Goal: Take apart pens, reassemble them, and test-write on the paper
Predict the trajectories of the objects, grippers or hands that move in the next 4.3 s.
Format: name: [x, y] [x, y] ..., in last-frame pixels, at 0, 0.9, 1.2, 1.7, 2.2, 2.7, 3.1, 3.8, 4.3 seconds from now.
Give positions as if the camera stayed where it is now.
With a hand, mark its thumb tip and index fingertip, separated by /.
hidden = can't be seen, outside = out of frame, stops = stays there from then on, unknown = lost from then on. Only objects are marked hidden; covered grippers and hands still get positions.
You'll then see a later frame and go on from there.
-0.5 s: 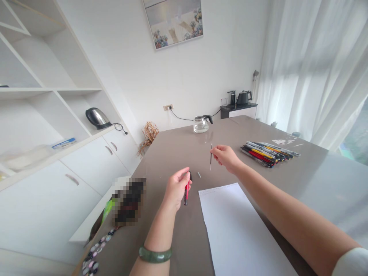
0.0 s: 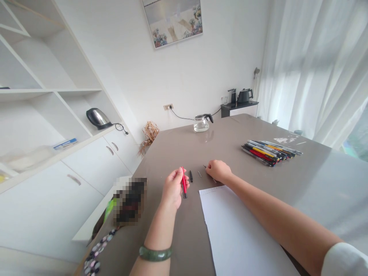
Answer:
red pen barrel: [184, 180] [193, 168] [199, 162] [195, 171] [191, 172] [190, 170] [196, 168] [194, 166] [194, 172]
small white pen cam: hidden hidden hidden hidden hidden hidden [204, 158] [217, 170] hidden
black pen clip cap: [186, 195] [184, 174] [191, 161] hidden hidden hidden hidden hidden hidden
left hand: [183, 169]/[186, 172] [180, 169]/[188, 169] [179, 168]/[188, 169] [190, 173]/[193, 177] [183, 170]/[183, 169] [182, 170]/[182, 169] [192, 176]/[195, 178] [191, 174]/[194, 176] [193, 176]/[194, 174]
right hand: [210, 170]/[211, 173] [203, 160]/[204, 163] [206, 161]/[208, 163] [202, 165]/[201, 167] [198, 172]/[196, 172] [200, 169]/[198, 168] [207, 157]/[205, 160] [218, 169]/[217, 170] [200, 165]/[201, 170]

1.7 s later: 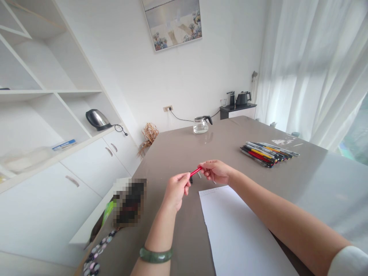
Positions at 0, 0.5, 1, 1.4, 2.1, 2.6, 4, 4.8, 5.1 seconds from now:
small white pen cam: hidden hidden hidden [204, 159] [216, 171] hidden hidden hidden hidden
left hand: [190, 174]/[193, 178] [183, 170]/[183, 169] [182, 170]/[182, 170] [192, 176]/[195, 179] [191, 175]/[194, 177] [193, 176]/[194, 175] [181, 170]/[180, 166] [188, 172]/[189, 180] [188, 172]/[188, 182]
right hand: [202, 166]/[201, 168] [198, 173]/[196, 173] [200, 170]/[198, 169] [207, 158]/[204, 161] [218, 169]/[216, 171] [200, 166]/[201, 171] [197, 169]/[199, 172] [202, 157]/[202, 161] [202, 157]/[201, 162]

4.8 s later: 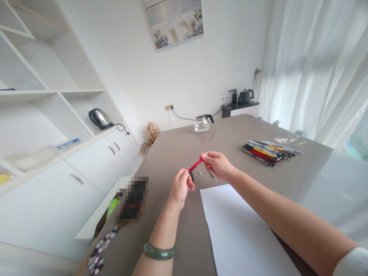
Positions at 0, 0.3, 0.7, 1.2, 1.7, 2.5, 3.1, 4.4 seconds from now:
red pen barrel: [195, 165] [196, 165] [196, 165] [201, 156] [194, 169] [187, 173] [183, 173] [182, 170]
black pen clip cap: hidden hidden hidden [193, 151] [188, 155] [179, 163] [175, 163] hidden
left hand: [189, 171]/[190, 178] [189, 171]/[189, 180] [188, 170]/[190, 180] [181, 168]/[190, 169] [186, 170]/[186, 170] [185, 170]/[187, 166] [180, 167]/[183, 170] [183, 169]/[187, 171]
right hand: [203, 156]/[203, 160] [203, 155]/[202, 160] [203, 156]/[202, 161] [205, 158]/[206, 160] [200, 166]/[200, 168] [193, 175]/[193, 178] [193, 174]/[197, 180] [185, 180]/[187, 190]

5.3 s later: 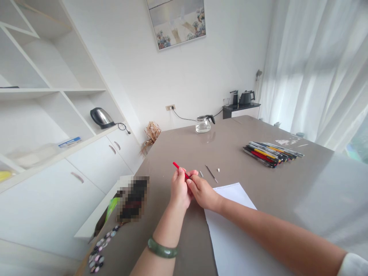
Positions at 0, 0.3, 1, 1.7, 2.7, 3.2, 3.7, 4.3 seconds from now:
red pen barrel: [182, 170] [178, 171] [187, 171] [212, 183] [208, 174] [203, 171] stops
black pen clip cap: hidden [190, 167] [229, 172] hidden hidden [227, 170] stops
white pen plunger: hidden hidden hidden hidden [218, 169] [235, 162] [232, 173] [234, 167]
left hand: [182, 168]/[185, 172] [179, 168]/[183, 171] [188, 170]/[192, 171] [212, 182]/[216, 188] [202, 176]/[204, 173] [195, 173]/[198, 171] [194, 172]/[197, 170] [197, 174]/[200, 173]
right hand: [190, 181]/[192, 189] [191, 171]/[191, 181] [227, 166]/[227, 169] [217, 167]/[211, 169] [221, 165]/[218, 169] [240, 165]/[234, 162] [236, 172]/[232, 172] [232, 164]/[235, 167]

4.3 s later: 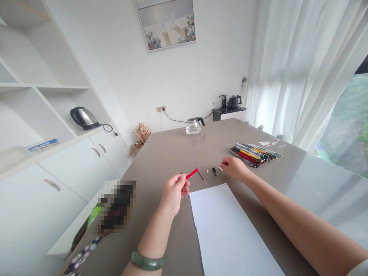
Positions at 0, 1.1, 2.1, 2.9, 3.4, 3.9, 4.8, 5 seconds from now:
red pen barrel: [190, 175] [232, 168] stops
left hand: [185, 177]/[188, 176] [218, 237]/[222, 211] [213, 237]/[217, 209] [198, 218]/[199, 201] [198, 218]/[199, 201] [197, 214]/[199, 202] [201, 214]/[198, 201] [200, 215]/[198, 201]
right hand: [220, 166]/[222, 169] [229, 165]/[232, 168] [229, 160]/[229, 163] [218, 208]/[222, 203] [219, 193]/[220, 193] [230, 164]/[237, 168] [230, 168]/[235, 171] [230, 168]/[236, 171]

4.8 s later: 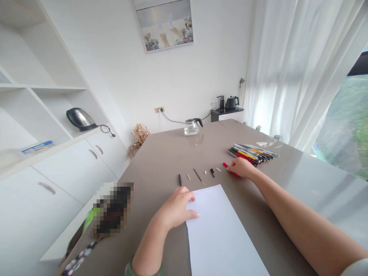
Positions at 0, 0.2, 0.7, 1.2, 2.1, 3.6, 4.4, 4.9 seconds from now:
red pen barrel: [231, 169] [231, 169] [209, 169] [193, 180] [196, 182] [195, 182] [180, 176] [180, 176]
white pen plunger: [219, 170] [219, 170] hidden hidden [219, 170] [201, 172] hidden hidden
left hand: [198, 216]/[196, 203] [198, 217]/[196, 203] [196, 195]/[196, 192] [196, 188]/[196, 187] [196, 189]/[196, 190] [195, 189]/[197, 190] [183, 178]/[186, 178] [183, 179]/[186, 179]
right hand: [228, 169]/[233, 171] [228, 169]/[234, 172] [211, 168]/[213, 174] [202, 177]/[202, 182] [220, 169]/[222, 171] [203, 172]/[199, 174] [211, 171]/[212, 169] [218, 166]/[215, 167]

